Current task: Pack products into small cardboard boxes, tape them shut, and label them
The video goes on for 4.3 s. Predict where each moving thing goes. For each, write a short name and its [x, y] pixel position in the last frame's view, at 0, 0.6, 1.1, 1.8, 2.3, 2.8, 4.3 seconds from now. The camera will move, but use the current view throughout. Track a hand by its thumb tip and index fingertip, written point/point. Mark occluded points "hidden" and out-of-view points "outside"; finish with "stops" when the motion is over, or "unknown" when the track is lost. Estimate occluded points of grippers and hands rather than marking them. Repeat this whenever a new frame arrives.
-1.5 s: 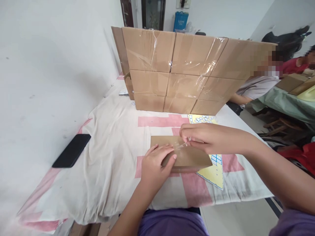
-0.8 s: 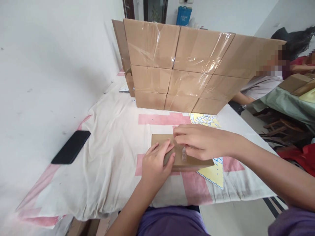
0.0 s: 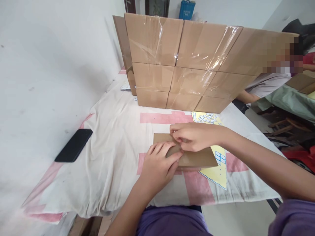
small cardboard box: [185, 153] [185, 151] [184, 149] [185, 148] [185, 150] [192, 159] [192, 159]
yellow label sheet: [217, 170] [217, 170] [217, 170] [213, 163] [225, 163] [249, 173] [238, 190]
left hand: [175, 158]/[183, 153] [174, 159]/[183, 154] [174, 157]/[183, 154] [175, 159]/[183, 154] [172, 160]/[181, 152] [251, 194]/[249, 174] [232, 178]/[230, 184]
right hand: [184, 144]/[187, 144] [178, 143]/[183, 132] [181, 138]/[184, 134] [213, 161]/[221, 153] [228, 157]/[223, 153] [267, 188]/[247, 188] [250, 189]/[239, 188]

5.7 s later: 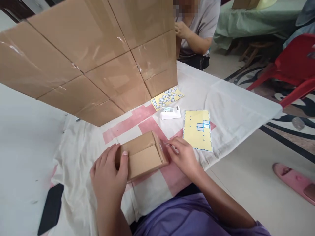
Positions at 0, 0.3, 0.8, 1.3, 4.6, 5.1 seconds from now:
small cardboard box: hidden hidden hidden hidden [54, 103] outside
small blue-edged label sticker: [165, 145] [160, 148] [159, 148] [159, 148] hidden hidden
right hand: [169, 145]/[164, 145] [167, 148]/[162, 148] [167, 148]/[161, 147] [171, 163]/[160, 150] [61, 112]/[55, 110] [34, 162]/[29, 157]

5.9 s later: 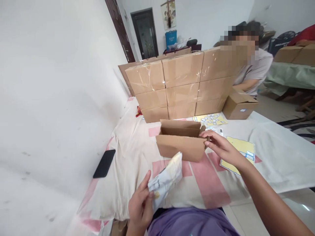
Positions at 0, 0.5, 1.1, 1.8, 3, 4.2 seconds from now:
small cardboard box: [181, 140] [187, 145] [196, 153] [185, 146] [185, 140] [186, 142]
white product pouch: [165, 180] [164, 183] [186, 133] [180, 127] [183, 145] hidden
left hand: [150, 191]/[154, 190] [134, 183]/[132, 186] [153, 159]/[150, 150] [165, 154]/[161, 148] [168, 155]/[163, 149] [166, 149]/[156, 137]
right hand: [206, 142]/[202, 139] [214, 137]/[209, 133] [211, 120]/[208, 124] [187, 115]/[186, 118] [196, 144]/[187, 145] [206, 141]/[205, 134]

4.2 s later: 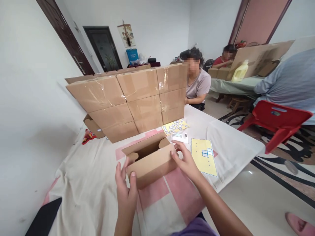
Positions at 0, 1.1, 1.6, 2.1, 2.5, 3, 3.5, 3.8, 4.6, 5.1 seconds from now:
small cardboard box: [150, 161] [153, 157] [154, 156] stops
left hand: [133, 173]/[119, 162] [159, 166]/[155, 150] stops
right hand: [173, 151]/[170, 143] [185, 131]/[183, 132] [182, 135]/[184, 135] [178, 132]/[180, 133] [179, 134]/[182, 135] [184, 135]/[188, 136] [183, 135]/[190, 136] [184, 136]/[187, 136] [185, 139]/[190, 141] [183, 140]/[192, 141]

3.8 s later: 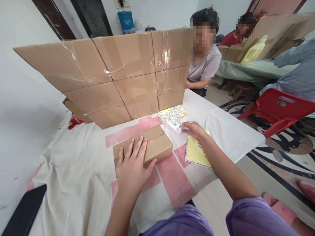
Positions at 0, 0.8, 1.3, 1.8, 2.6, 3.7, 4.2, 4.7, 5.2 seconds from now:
right hand: [181, 126]/[185, 126] [183, 130]/[188, 131] [180, 130]/[190, 131] [181, 128]/[191, 132] [184, 130]/[192, 132] [182, 133]/[185, 129] [180, 130]/[183, 134] [179, 128]/[188, 133] [179, 129]/[187, 132]

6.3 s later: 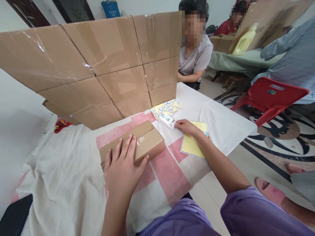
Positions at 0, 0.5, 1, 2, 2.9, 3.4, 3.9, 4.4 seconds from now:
small cardboard box: [133, 146] [133, 147] [126, 145] [123, 148] stops
clear tape strip: hidden [173, 124] [131, 128] [122, 138] stops
left hand: [143, 155]/[135, 136] [141, 154]/[135, 137] [138, 150]/[129, 145] [134, 151]/[127, 145] [136, 151]/[126, 148] [135, 151]/[131, 144] stops
right hand: [174, 126]/[181, 128] [171, 122]/[174, 125] [133, 139]/[131, 134] [123, 142]/[118, 138] [124, 141]/[119, 136] [124, 140]/[117, 140] [114, 135]/[125, 138] [120, 135]/[121, 137]

